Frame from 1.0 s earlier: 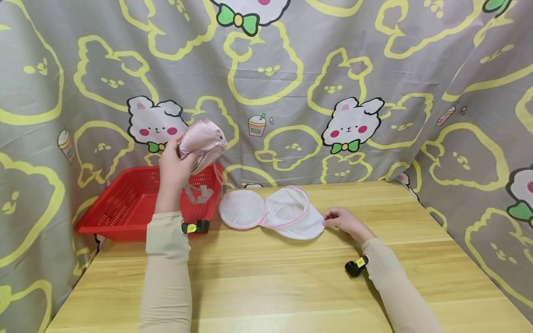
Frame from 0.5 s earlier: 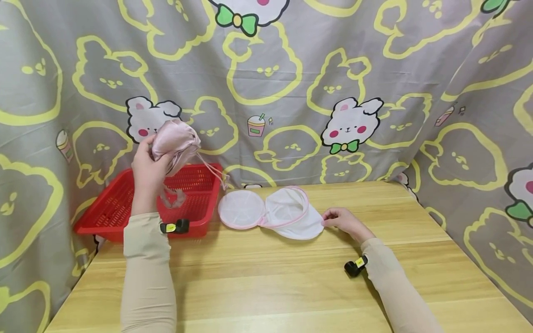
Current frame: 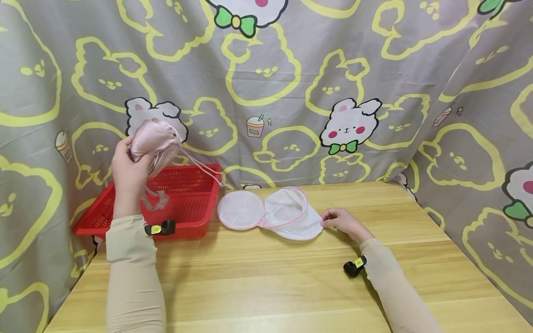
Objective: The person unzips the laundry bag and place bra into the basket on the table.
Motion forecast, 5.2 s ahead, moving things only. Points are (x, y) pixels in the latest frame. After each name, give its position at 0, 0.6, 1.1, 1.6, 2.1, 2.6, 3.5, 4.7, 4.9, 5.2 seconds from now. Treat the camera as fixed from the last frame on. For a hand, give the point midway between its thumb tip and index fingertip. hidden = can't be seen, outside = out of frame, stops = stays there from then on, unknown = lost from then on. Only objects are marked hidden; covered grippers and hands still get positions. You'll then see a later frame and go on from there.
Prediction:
pink satin bra: (156, 143) (144, 141) (142, 143) (148, 152) (157, 159) (170, 167) (182, 188) (186, 202) (188, 203) (190, 206)
left hand: (141, 141) (127, 139) (126, 142) (133, 151) (143, 158) (157, 167) (175, 188) (179, 203) stops

